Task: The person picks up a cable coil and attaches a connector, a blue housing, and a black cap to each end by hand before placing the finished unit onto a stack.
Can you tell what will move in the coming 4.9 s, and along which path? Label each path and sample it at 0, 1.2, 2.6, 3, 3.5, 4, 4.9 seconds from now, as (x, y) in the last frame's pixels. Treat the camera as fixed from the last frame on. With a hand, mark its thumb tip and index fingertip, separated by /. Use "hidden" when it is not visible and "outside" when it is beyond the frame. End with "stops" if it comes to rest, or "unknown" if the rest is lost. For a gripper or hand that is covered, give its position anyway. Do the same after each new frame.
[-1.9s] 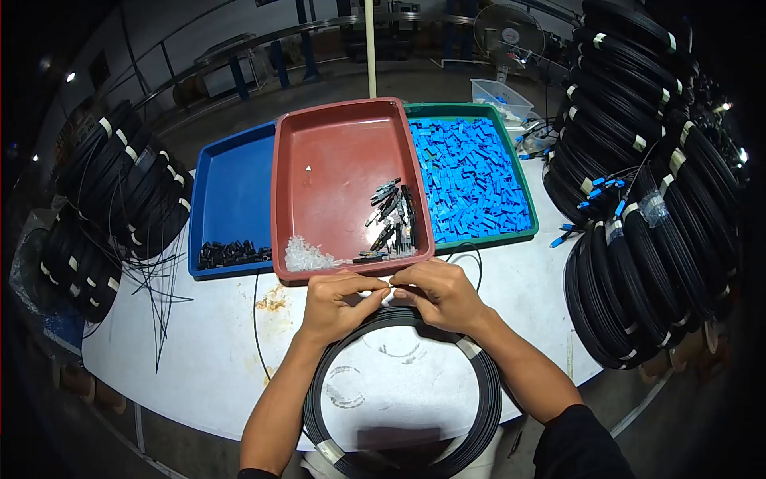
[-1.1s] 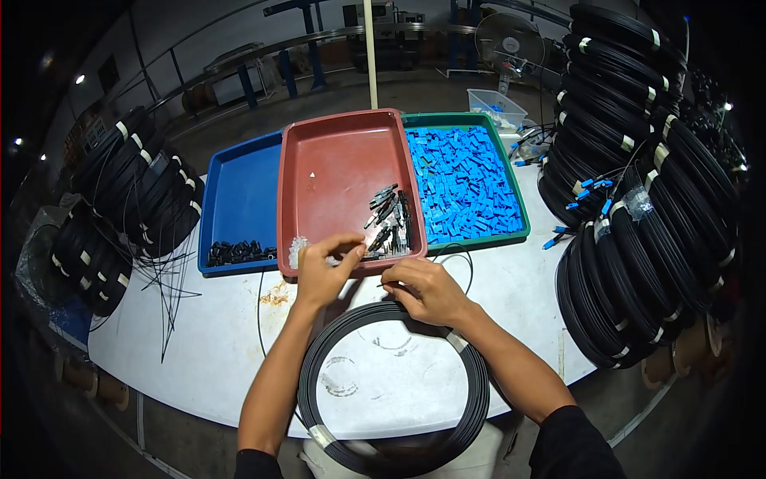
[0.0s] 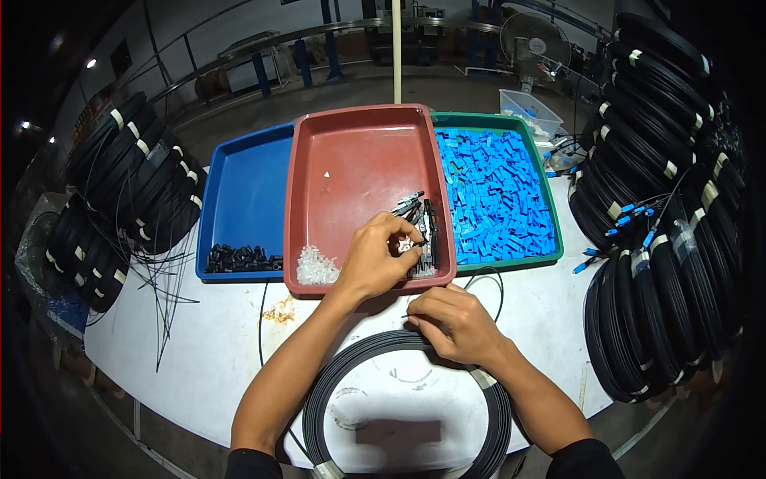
coiled black cable: (407, 417) (410, 431) stops
black connector body: (405, 243) (388, 295) (384, 312) stops
left hand: (415, 250)/(409, 239) (395, 309)/(393, 287) (394, 319)/(384, 275) (398, 320)/(387, 284) (397, 324)/(398, 307) (397, 325)/(399, 315) (391, 320)/(389, 308)

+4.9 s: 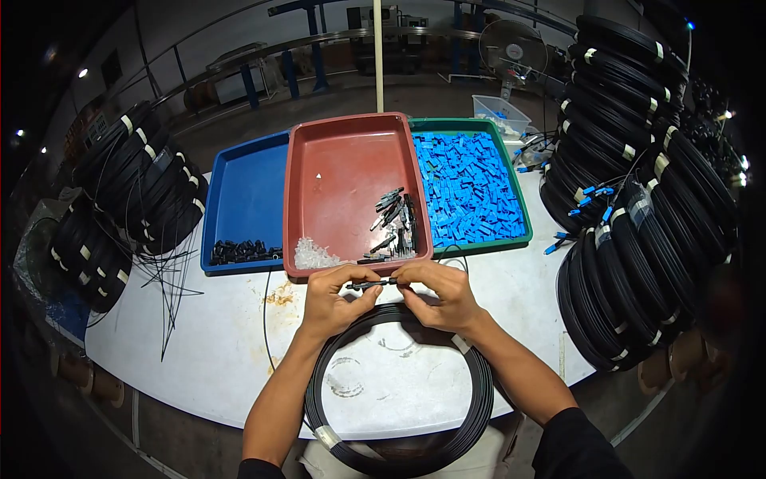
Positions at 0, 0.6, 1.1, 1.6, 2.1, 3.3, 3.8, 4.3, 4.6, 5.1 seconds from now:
black connector body: (371, 284) (376, 282) (382, 290) (382, 289) (386, 290) (383, 288) (385, 288) (385, 292) stops
left hand: (377, 289)/(375, 278) (383, 290)/(382, 278) (384, 295)/(385, 286) (385, 295)/(384, 288) (385, 295)/(386, 283) (385, 294)/(384, 284) (384, 291)/(383, 285) (383, 296)/(382, 286) (381, 308)/(394, 301) (388, 306)/(395, 297)

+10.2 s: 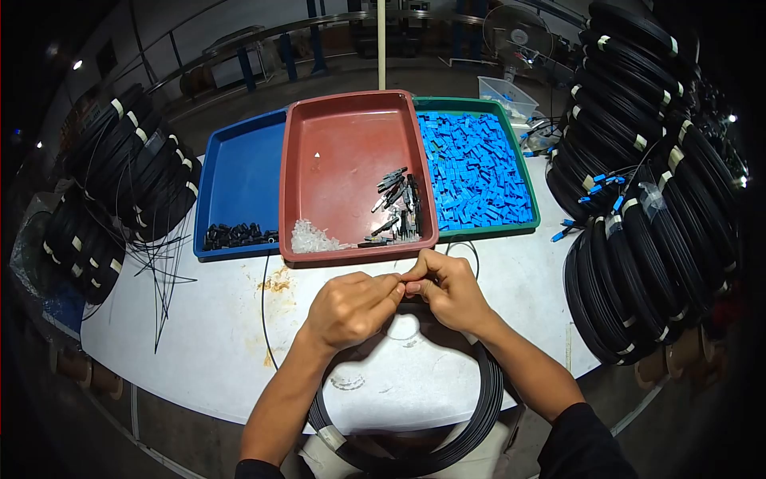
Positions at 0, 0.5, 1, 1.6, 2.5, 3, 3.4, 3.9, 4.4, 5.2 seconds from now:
left hand: (394, 293)/(401, 287) (392, 292)/(398, 284) (398, 295)/(400, 284) (398, 292)/(400, 281) (397, 293)/(397, 285) (394, 293)/(398, 284) (389, 281)/(384, 251) (389, 278)/(382, 249) (391, 284)/(386, 254) (385, 278)/(381, 255)
right hand: (409, 287)/(411, 281) (414, 291)/(409, 279) (419, 288)/(408, 276) (417, 291)/(404, 275) (413, 295)/(405, 280) (411, 285)/(406, 274) (420, 279)/(412, 263) (429, 277)/(409, 259) (423, 286)/(404, 274) (421, 288)/(399, 273)

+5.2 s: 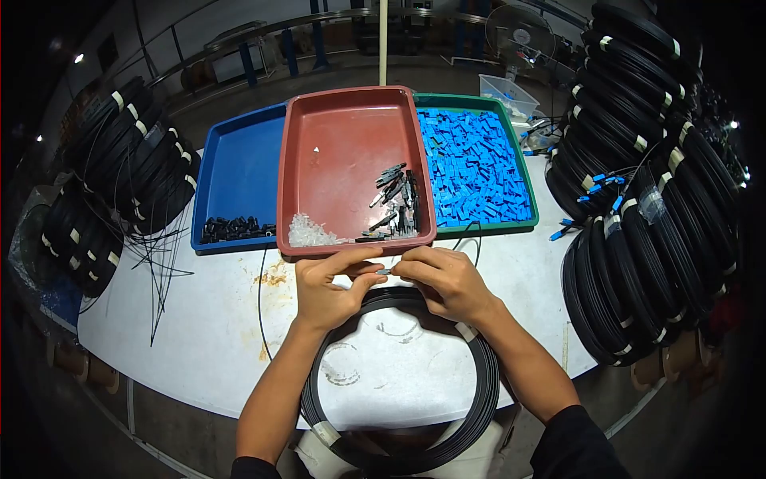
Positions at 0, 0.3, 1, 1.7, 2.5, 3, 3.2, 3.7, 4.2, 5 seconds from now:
black connector body: (388, 272) (394, 267) (392, 274) (392, 275) (397, 257) (395, 257) (394, 257) (398, 257) (394, 275) (397, 264)
small clear plastic cap: hidden hidden hidden (315, 212) (377, 254) (384, 258) (384, 257) (385, 258) (382, 278) (386, 264)
left hand: (382, 273)/(378, 250) (328, 238)/(324, 215) (313, 215)/(320, 205) (316, 213)/(320, 206) (375, 258)/(371, 236) (379, 263)/(376, 241) (379, 260)/(377, 241) (374, 261)/(371, 238) (374, 276)/(384, 269) (378, 267)/(379, 257)
right hand: (418, 284)/(396, 268) (418, 281)/(397, 265) (414, 284)/(395, 268) (411, 281)/(397, 270) (418, 267)/(408, 255) (421, 271)/(409, 254) (420, 271)/(407, 254) (412, 264)/(410, 248) (408, 275)/(410, 266) (410, 272)/(410, 259)

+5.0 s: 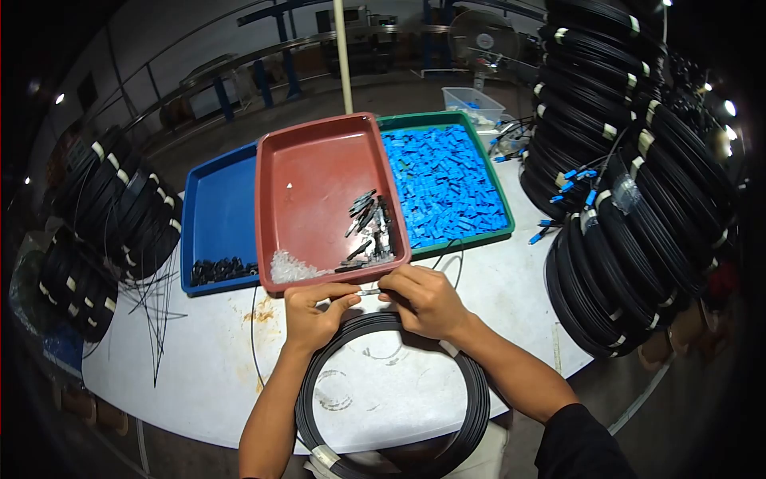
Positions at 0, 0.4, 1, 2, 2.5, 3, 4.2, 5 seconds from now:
coiled black cable: (393, 399) (400, 394) (406, 355) (409, 364) (394, 401) stops
black connector body: (372, 291) (410, 249) (419, 252) (413, 256) (380, 280) (367, 282) (364, 290) (370, 283)
small clear plastic cap: (361, 292) (400, 246) (409, 249) (402, 254) (367, 282) (354, 284) (356, 292) (357, 284)
blue connector housing: hidden hidden hidden hidden (329, 250) (331, 278) (347, 281) (340, 272)
left hand: (354, 295)/(354, 286) (348, 266)/(345, 250) (403, 188)/(423, 179) (416, 189)/(418, 182) (320, 249)/(327, 235) (336, 272)/(345, 275) (362, 295)/(354, 291) (353, 285)/(348, 284)
right hand: (386, 297)/(383, 286) (418, 256)/(422, 249) (425, 257)/(428, 251) (420, 261)/(424, 258) (389, 287)/(391, 277) (386, 293)/(380, 279) (383, 310)/(368, 289) (382, 295)/(377, 278)

